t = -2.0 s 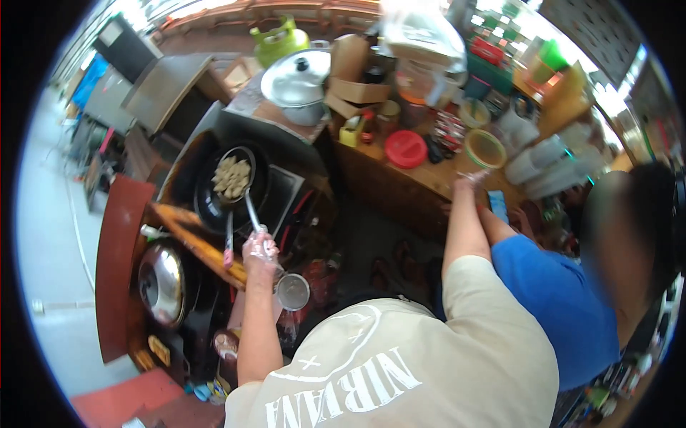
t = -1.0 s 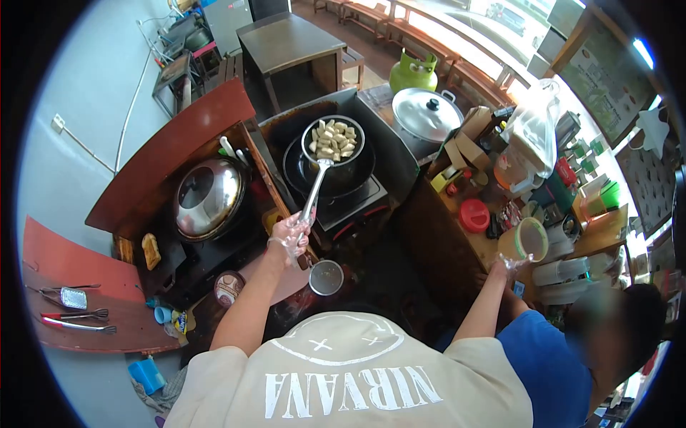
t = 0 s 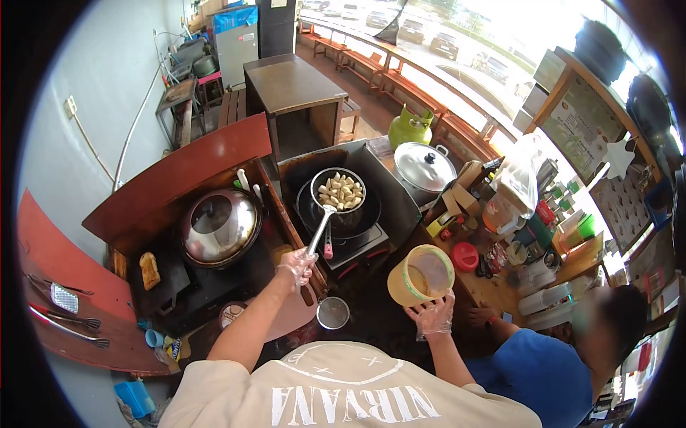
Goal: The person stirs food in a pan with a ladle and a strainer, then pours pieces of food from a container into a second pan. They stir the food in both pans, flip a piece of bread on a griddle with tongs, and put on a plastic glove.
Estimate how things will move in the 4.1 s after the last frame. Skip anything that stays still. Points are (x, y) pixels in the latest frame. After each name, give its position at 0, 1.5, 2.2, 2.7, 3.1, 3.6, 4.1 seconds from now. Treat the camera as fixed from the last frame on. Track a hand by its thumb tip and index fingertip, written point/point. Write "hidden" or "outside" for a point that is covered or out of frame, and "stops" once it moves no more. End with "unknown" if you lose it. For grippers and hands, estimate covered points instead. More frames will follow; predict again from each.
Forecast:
large metal mesh strainer: (338, 193) (342, 202) (344, 200) (339, 192) (338, 193) (341, 202) (342, 174)
yellowish plastic container with green rim: (421, 276) (399, 277) (398, 281) (394, 282) (393, 283) (389, 283) (387, 284)
fried food pieces: (340, 192) (342, 200) (346, 198) (341, 191) (339, 189) (342, 201) (346, 172)
left hand: (314, 257)/(315, 255) (311, 263)/(312, 260) (307, 259)/(310, 254) (306, 262)/(307, 255) (304, 263)/(306, 258) (303, 261)/(306, 256) (299, 249)/(302, 240)
right hand: (450, 289)/(431, 285) (424, 287)/(410, 284) (420, 290)/(409, 288) (417, 290)/(407, 288) (415, 290)/(404, 289) stops

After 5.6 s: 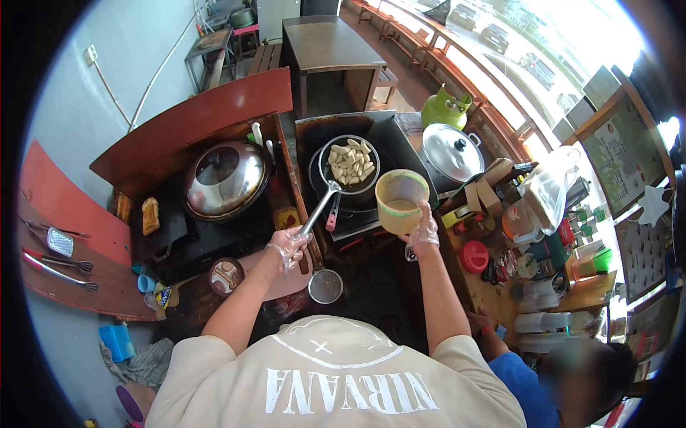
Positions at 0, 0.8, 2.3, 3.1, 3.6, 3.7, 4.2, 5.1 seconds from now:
large metal mesh strainer: (348, 167) (352, 157) (353, 130) (372, 164) (381, 183) (377, 182) (376, 181) (409, 188)
yellowish plastic container with green rim: (402, 200) (406, 183) (362, 164) (407, 226) (398, 227) (398, 226) (401, 228) (405, 229)
fried food pieces: (350, 163) (354, 156) (362, 173) (406, 225) (398, 227) (398, 227) (400, 227) (404, 226)
left hand: (308, 235)/(311, 231) (314, 232)/(316, 225) (304, 208)/(300, 191) (336, 212)/(331, 202) (329, 240)/(327, 226) (327, 238)/(326, 227) (327, 235)/(327, 227) (340, 260)/(340, 244)
right hand: (423, 201)/(415, 203) (427, 177)/(419, 183) (378, 149)/(371, 158) (428, 222)/(419, 227) (414, 224)/(406, 227) (415, 223)/(407, 227) (417, 223)/(410, 228) (423, 229)/(412, 228)

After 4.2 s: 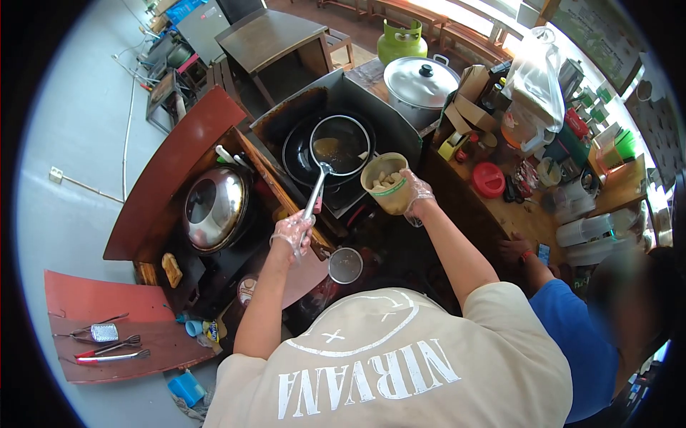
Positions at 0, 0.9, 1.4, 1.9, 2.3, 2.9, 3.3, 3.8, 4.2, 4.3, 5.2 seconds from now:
large metal mesh strainer: (339, 148) (362, 138) (321, 144) (325, 152) (329, 151) (338, 151) (339, 145) stops
yellowish plastic container with green rim: (388, 182) (392, 181) (511, 182) (541, 207) (550, 211) stops
fried food pieces: (387, 181) (391, 179) (513, 182) (543, 207) (550, 212) stops
left hand: (311, 222)/(311, 213) (326, 243)/(324, 227) (316, 221)/(318, 216) (322, 219)/(322, 213) (319, 216)/(320, 209) (317, 205)/(321, 204) (313, 201)/(315, 196) (306, 205)/(298, 196) stops
right hand: (402, 170)/(399, 178) (411, 174)/(401, 177) (522, 206)/(514, 192) (547, 216)/(534, 209) (549, 216)/(538, 215) (531, 214)/(530, 220) (511, 219)/(519, 226) (501, 220)/(508, 220) stops

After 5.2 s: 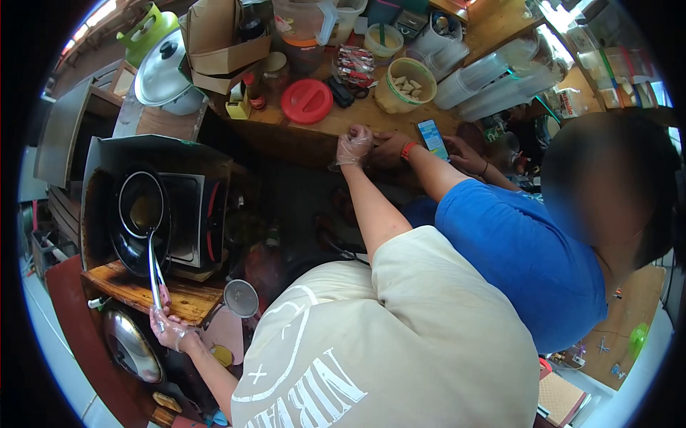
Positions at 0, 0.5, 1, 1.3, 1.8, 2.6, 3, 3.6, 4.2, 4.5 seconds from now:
left hand: (157, 309)/(152, 306) (165, 314)/(156, 313) (203, 426)/(203, 426) outside unknown
right hand: (345, 134)/(352, 129) (341, 144)/(346, 137) (327, 214)/(325, 210) (327, 214)/(323, 211) (309, 273)/(305, 268) (359, 231)/(353, 221) (307, 318)/(310, 309) (217, 363)/(224, 356) (213, 356)/(214, 344) (224, 363)/(228, 353)

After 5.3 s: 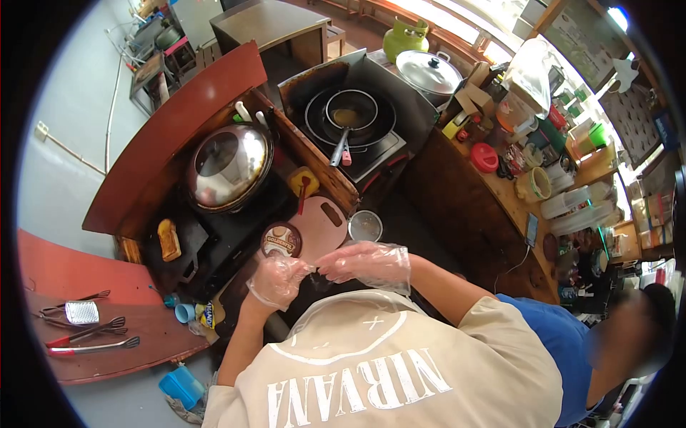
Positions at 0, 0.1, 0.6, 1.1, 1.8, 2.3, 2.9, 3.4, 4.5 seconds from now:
left hand: (306, 269)/(304, 267) (301, 267)/(299, 266) (331, 257)/(322, 238) (327, 282)/(322, 258) (255, 283)/(252, 279) (209, 257)/(204, 255) (302, 154)/(298, 148) (223, 144)/(211, 139) (254, 294)/(253, 295)
right hand: (338, 263)/(319, 266) (352, 256)/(327, 263) (342, 234)/(322, 233) (331, 208)/(326, 217) (286, 266)/(284, 271) (337, 257)/(331, 263) (365, 217)/(357, 222) (371, 193)/(365, 198) (405, 211)/(403, 217)

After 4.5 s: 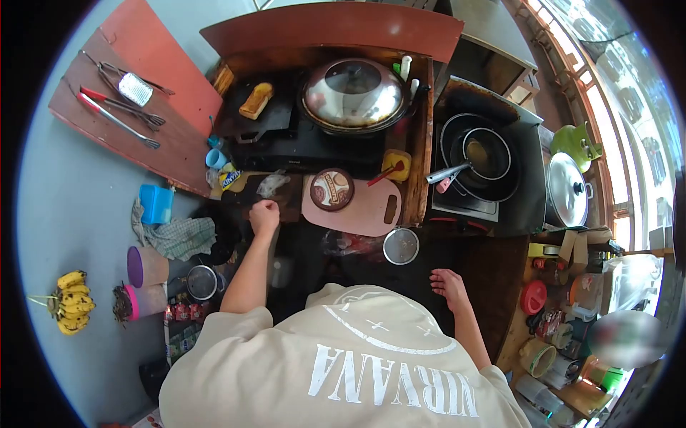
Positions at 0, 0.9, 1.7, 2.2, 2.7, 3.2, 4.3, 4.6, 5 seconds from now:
left hand: (275, 202)/(273, 202) (289, 207)/(296, 207) (304, 210)/(315, 186) (299, 160)/(305, 152) (356, 229)/(367, 220) (364, 261)/(380, 248) (342, 255)/(346, 251) (282, 222)/(290, 234) (317, 193)/(322, 205)
right hand: (440, 271)/(434, 272) (299, 204)/(305, 200) (312, 200)/(318, 188) (345, 205)/(349, 197) (416, 279)/(414, 262) (530, 354)/(533, 359) (359, 259)/(355, 262) (385, 271)/(347, 258) (396, 218)/(354, 157)

